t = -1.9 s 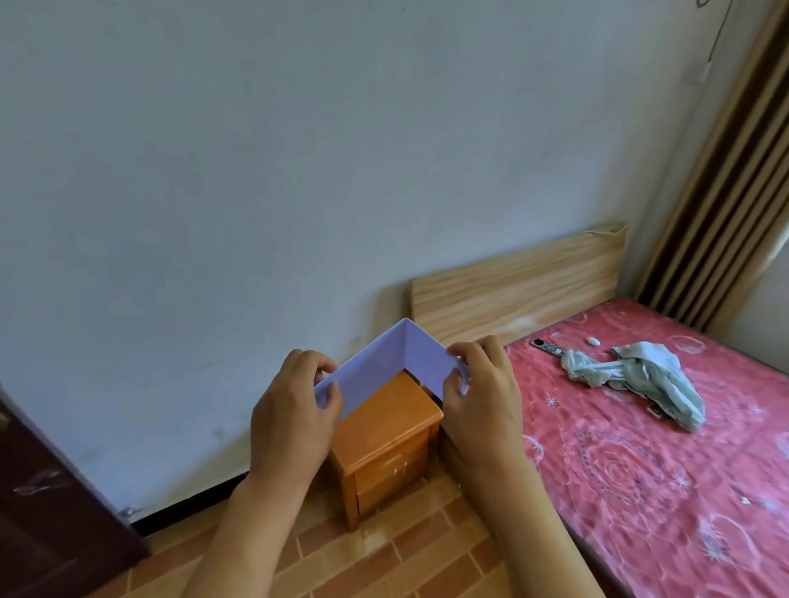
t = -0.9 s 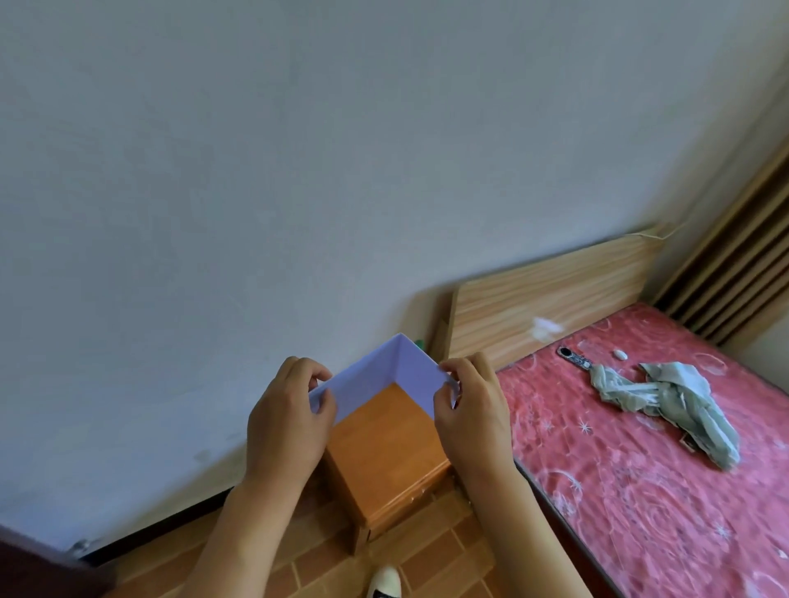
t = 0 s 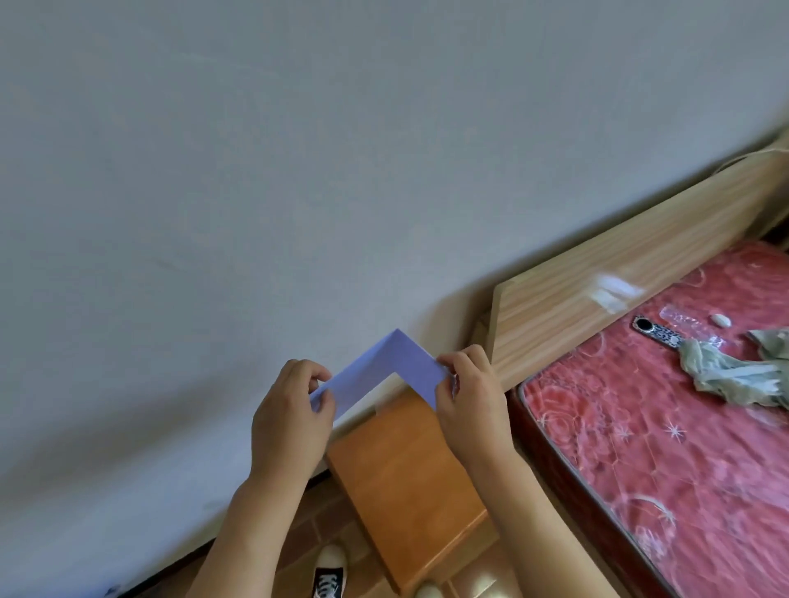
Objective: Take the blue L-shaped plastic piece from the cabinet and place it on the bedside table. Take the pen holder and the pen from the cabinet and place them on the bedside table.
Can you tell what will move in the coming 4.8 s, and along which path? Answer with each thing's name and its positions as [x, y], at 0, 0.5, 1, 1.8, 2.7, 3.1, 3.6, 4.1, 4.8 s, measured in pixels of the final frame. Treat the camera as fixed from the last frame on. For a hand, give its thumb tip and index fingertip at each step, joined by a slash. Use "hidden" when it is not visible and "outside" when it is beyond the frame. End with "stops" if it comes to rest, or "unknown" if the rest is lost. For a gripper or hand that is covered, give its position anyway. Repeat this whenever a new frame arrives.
blue L-shaped plastic piece: [390, 355] [393, 380] [390, 413] [379, 413] [374, 412] stops
left hand: [318, 396]/[324, 386] [335, 399]/[339, 393] [347, 430]/[349, 426] [339, 433]/[341, 429] [334, 433]/[337, 428] [335, 434]/[338, 425] [340, 460]/[337, 448] [303, 525]/[294, 512] outside
right hand: [447, 377]/[436, 363] [428, 400]/[421, 389] [419, 438]/[413, 428] [407, 435]/[401, 425] [399, 433]/[395, 424] [404, 435]/[403, 423] [414, 444]/[411, 428] [356, 488]/[353, 467] outside

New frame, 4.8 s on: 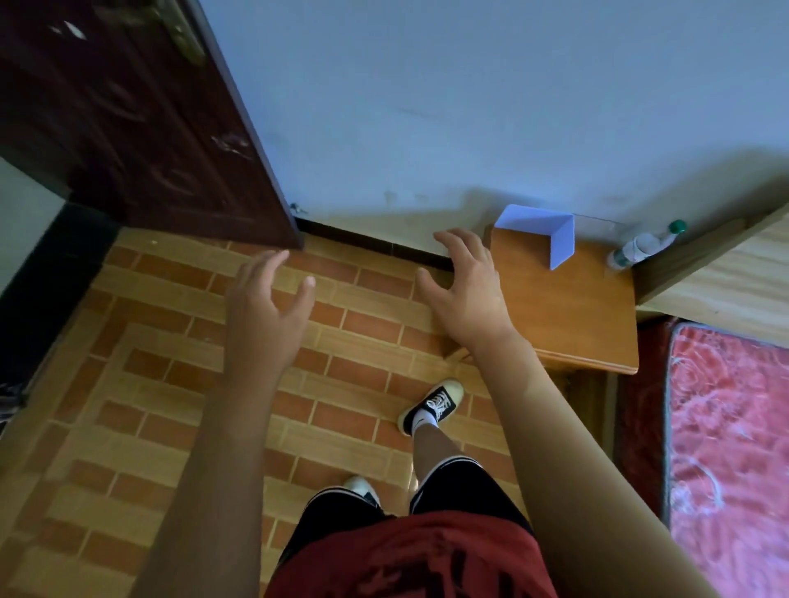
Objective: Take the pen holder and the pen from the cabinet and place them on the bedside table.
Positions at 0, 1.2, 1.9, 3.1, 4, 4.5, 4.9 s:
left hand: [308, 279]/[290, 254] outside outside unknown
right hand: [421, 270]/[437, 236] outside outside unknown

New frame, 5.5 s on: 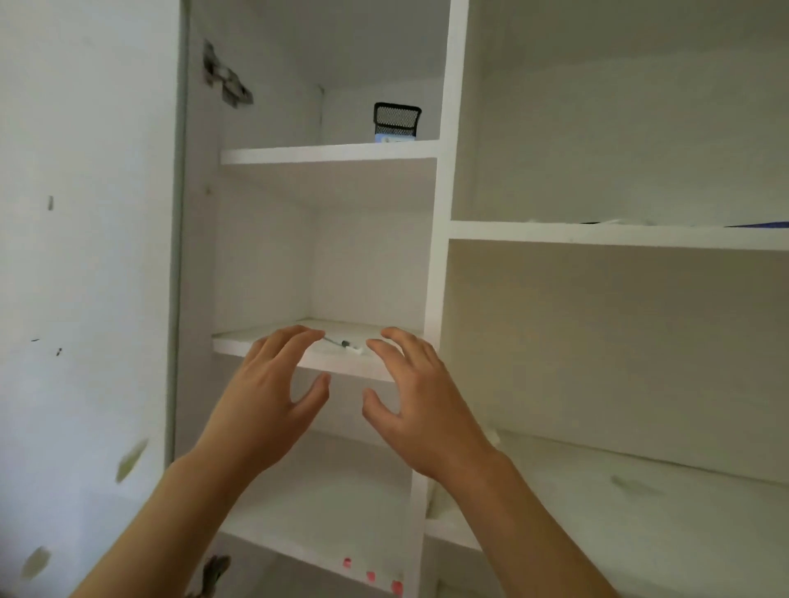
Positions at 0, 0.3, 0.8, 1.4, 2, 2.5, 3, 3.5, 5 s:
pen with clear cap: [343, 344] [343, 344] [343, 344] [343, 344] [340, 329] [329, 303] [314, 180] [321, 106] [314, 111]
black mesh pen holder: [397, 123] [397, 123] [397, 123] [397, 123] [397, 123] [397, 123] [397, 123] [387, 132] [384, 136]
left hand: [325, 378]/[321, 336] [330, 355]/[329, 318] [333, 323]/[338, 301] [335, 329]/[342, 310] [338, 329]/[340, 323] [324, 311]/[322, 302] [305, 186]/[304, 183] [309, 115]/[308, 108] [310, 122]/[307, 117]
right hand: [367, 387]/[370, 338] [367, 365]/[368, 325] [355, 337]/[357, 307] [357, 337]/[372, 350] [348, 321]/[356, 324] [343, 256]/[343, 231] [363, 133]/[362, 113] [359, 124]/[373, 86] [370, 132]/[365, 112]

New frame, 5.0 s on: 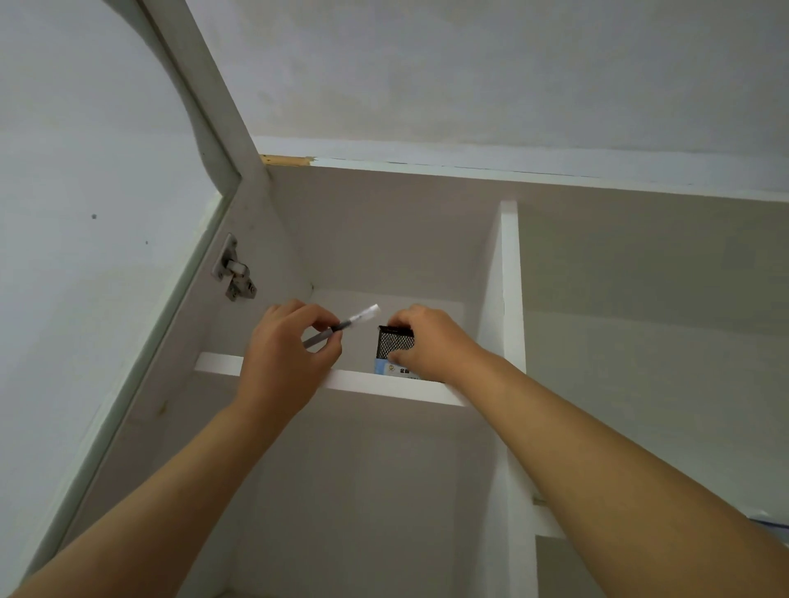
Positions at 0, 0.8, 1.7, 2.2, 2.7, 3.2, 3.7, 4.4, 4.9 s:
pen with clear cap: [341, 325] [339, 326] [336, 324] [344, 325] [317, 328] [111, 586] hidden hidden hidden
black mesh pen holder: [394, 351] [388, 350] [396, 345] [407, 328] [397, 340] [296, 571] hidden hidden hidden
left hand: [334, 336]/[334, 331] [331, 336]/[332, 331] [327, 335]/[329, 329] [332, 338]/[335, 335] [302, 346]/[310, 339] outside unknown
right hand: [393, 353]/[388, 330] [378, 343]/[394, 326] [398, 337]/[404, 319] [414, 309]/[417, 298] [408, 323]/[414, 304] [311, 559]/[323, 520] unknown

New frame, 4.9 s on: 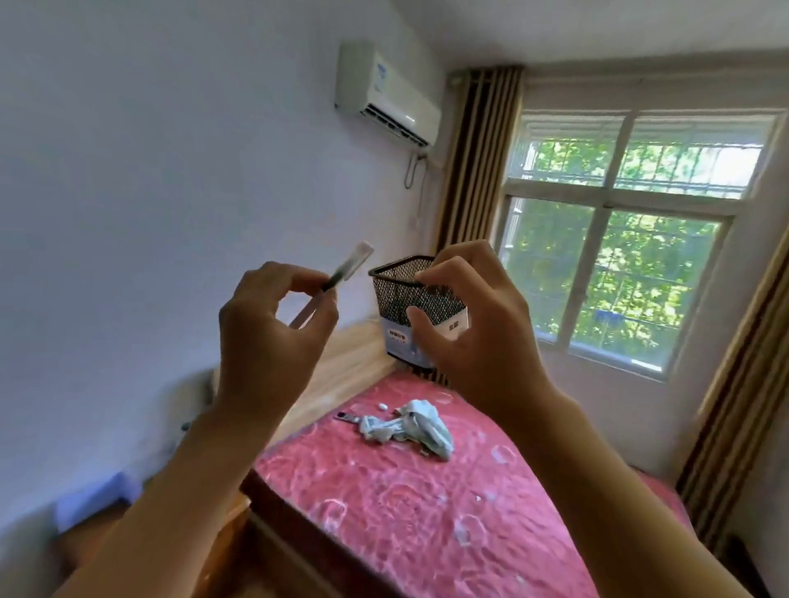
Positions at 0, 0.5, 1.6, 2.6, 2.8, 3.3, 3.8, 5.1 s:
pen with clear cap: [332, 284] [272, 379] [105, 384] [100, 368] [113, 368] [120, 381] [126, 402] [135, 470]
black mesh pen holder: [417, 312] [345, 387] [186, 386] [152, 364] [157, 363] [159, 382] [157, 404] [160, 471]
left hand: [329, 295]/[322, 285] [269, 389]/[267, 382] [95, 398]/[97, 393] [96, 375]/[99, 370] [109, 375]/[112, 370] [115, 387]/[119, 383] [123, 404]/[125, 403] [129, 471]/[129, 471]
right hand: [418, 308]/[427, 285] [350, 388]/[355, 367] [183, 383]/[185, 367] [150, 360]/[153, 348] [156, 361]/[158, 350] [158, 384]/[160, 379] [151, 412]/[154, 408] [160, 481]/[161, 480]

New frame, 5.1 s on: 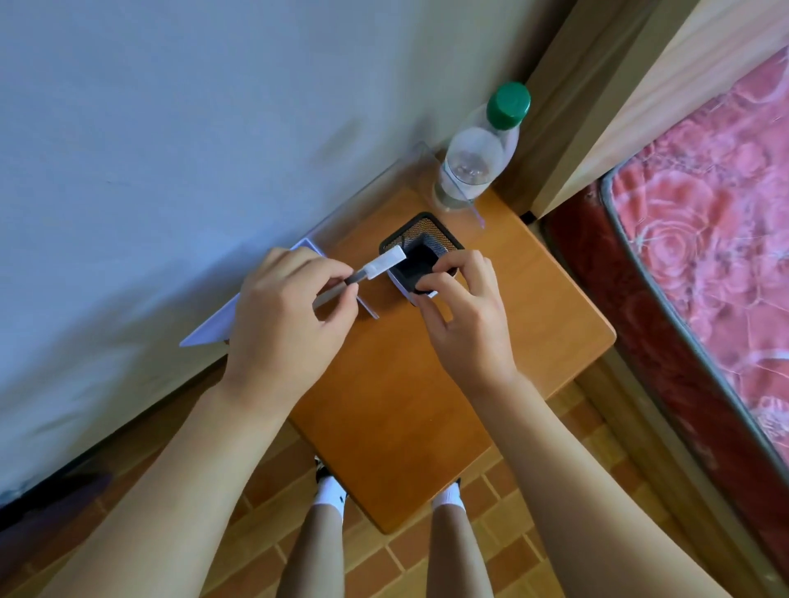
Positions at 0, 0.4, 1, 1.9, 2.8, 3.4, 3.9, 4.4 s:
pen with clear cap: [357, 276] [357, 276] [351, 267] [354, 271] [406, 240] [429, 224] [449, 221] [423, 220]
black mesh pen holder: [420, 256] [423, 257] [415, 225] [415, 205] stops
left hand: [341, 280]/[340, 273] [347, 282]/[343, 273] [342, 271]/[339, 263] [347, 275]/[343, 268] [387, 245]/[388, 235] [387, 264]/[354, 208] [389, 285]/[359, 220] [393, 284]/[359, 222]
right hand: [426, 291]/[429, 289] [428, 301]/[429, 290] [421, 266]/[419, 263] [423, 242]/[419, 239] [449, 230]/[451, 209] [485, 235]/[484, 218] [491, 238]/[491, 221] [452, 222]/[452, 208]

